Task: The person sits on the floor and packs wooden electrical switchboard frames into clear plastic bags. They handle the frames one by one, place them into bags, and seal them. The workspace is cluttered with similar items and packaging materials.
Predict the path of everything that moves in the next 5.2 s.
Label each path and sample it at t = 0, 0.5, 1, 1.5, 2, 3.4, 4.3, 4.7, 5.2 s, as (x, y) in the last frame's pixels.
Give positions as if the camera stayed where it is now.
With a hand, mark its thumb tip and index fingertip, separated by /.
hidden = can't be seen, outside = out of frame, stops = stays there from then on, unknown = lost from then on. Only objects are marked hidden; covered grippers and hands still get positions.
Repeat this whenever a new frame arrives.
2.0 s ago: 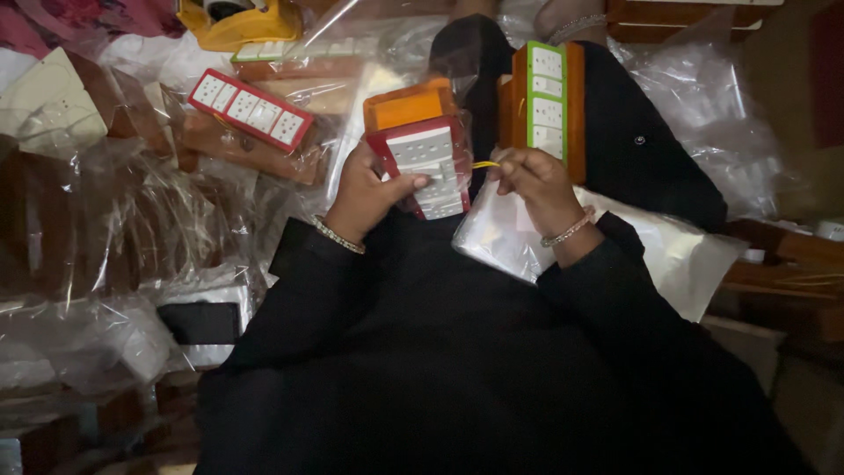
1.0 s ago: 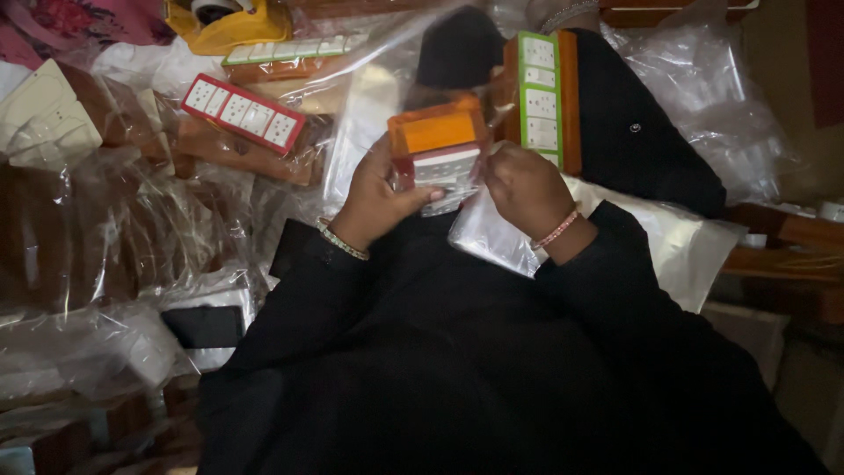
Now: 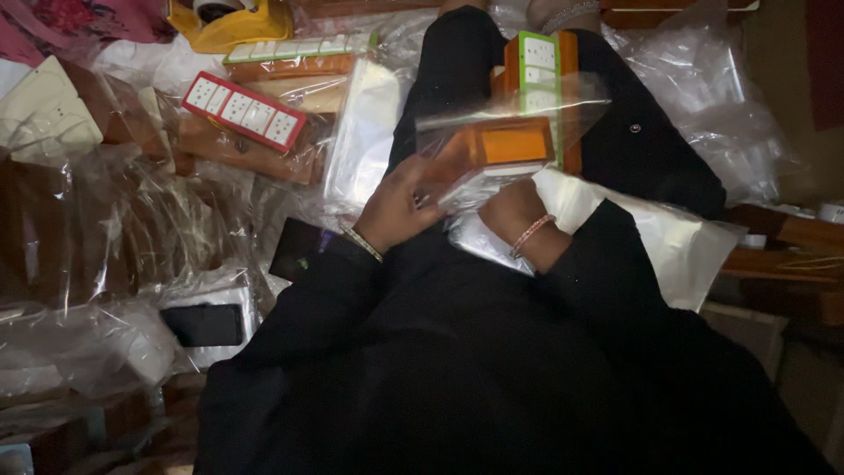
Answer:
red switchboard in clear plastic bag: (485, 158) (493, 123) (473, 131) (442, 124) (295, 81) (270, 74) stops
green-faced wooden switchboard: (539, 90) (539, 90) (539, 90) (539, 90) (539, 90) (533, 85) (513, 115) (491, 130) (501, 102)
stack of clear plastic bags: (587, 227) (587, 227) (587, 227) (587, 227) (587, 227) (587, 227) (583, 229) (556, 234) (568, 228)
left hand: (452, 209)/(441, 165) (458, 207)/(435, 163) (449, 185)/(453, 161) (458, 193)/(457, 175) (331, 121)/(327, 115) (523, 60)/(496, 30) (443, 161)/(464, 144) (408, 190)/(435, 162) (492, 211)/(482, 193)
right hand: (482, 194)/(487, 182) (465, 188)/(463, 164) (499, 157)/(478, 154) (470, 205)/(468, 150) (486, 179)/(485, 136) (469, 221)/(483, 207) (492, 221)/(483, 193) (548, 193)/(555, 171) (575, 177)/(588, 177)

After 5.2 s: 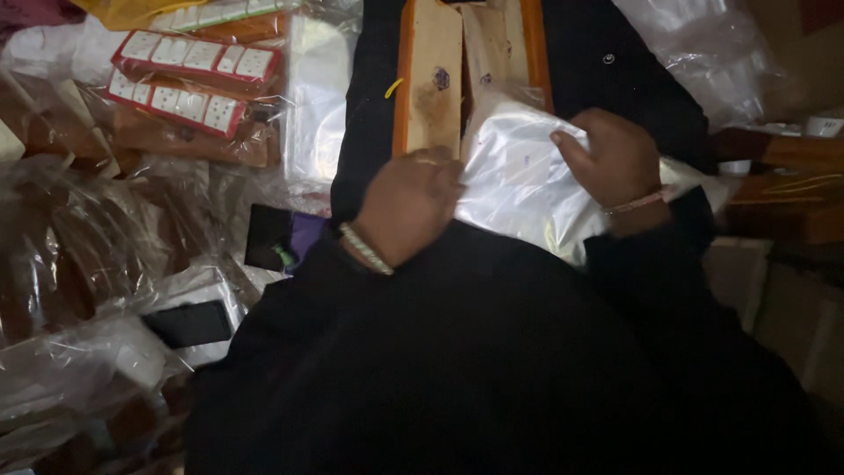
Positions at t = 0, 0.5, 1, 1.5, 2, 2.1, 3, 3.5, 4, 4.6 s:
stack of clear plastic bags: (554, 191) (568, 199) (559, 200) (559, 198) (559, 203) (560, 203) (556, 198) (556, 209) stops
single clear plastic bag: hidden hidden (533, 172) (538, 174) (533, 176) (534, 175) (427, 143) (417, 155) (446, 104) (609, 186)
left hand: (466, 190)/(453, 171) (481, 177)/(477, 170) (491, 133)/(481, 128) (481, 143)/(472, 146) (485, 148)/(495, 140) (490, 152)/(499, 136) (345, 89)/(334, 96) (351, 207)/(336, 206) (256, 136)/(199, 76) (520, 265)/(523, 174)
right hand: (555, 135)/(571, 131) (577, 158)/(589, 150) (573, 174)/(586, 159) (564, 159)/(575, 133) (555, 166)/(566, 139) (553, 169)/(567, 144) (550, 170)/(564, 136) (456, 158)/(458, 99) (623, 66)/(623, 60) (531, 240)/(549, 224)

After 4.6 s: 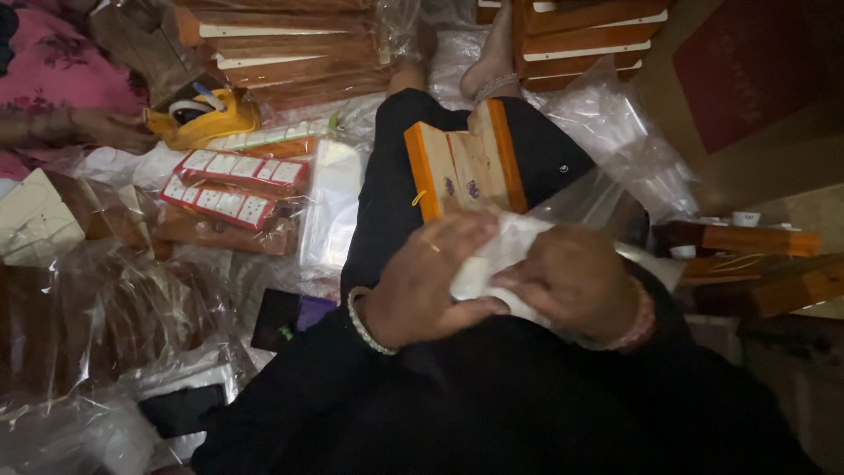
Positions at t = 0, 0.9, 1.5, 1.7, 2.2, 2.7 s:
single clear plastic bag: (554, 237) (488, 242) (491, 252) (493, 250) (508, 246) (521, 277)
left hand: (493, 302)/(486, 226) (458, 257)/(464, 250) (462, 258)/(456, 210) (489, 276)/(488, 230) (493, 255)/(495, 249) (490, 276)/(498, 268)
right hand: (502, 284)/(516, 273) (497, 252)/(520, 255) (507, 246)/(520, 237) (492, 258)/(501, 243) (516, 241)/(531, 240) (533, 218)/(531, 228)

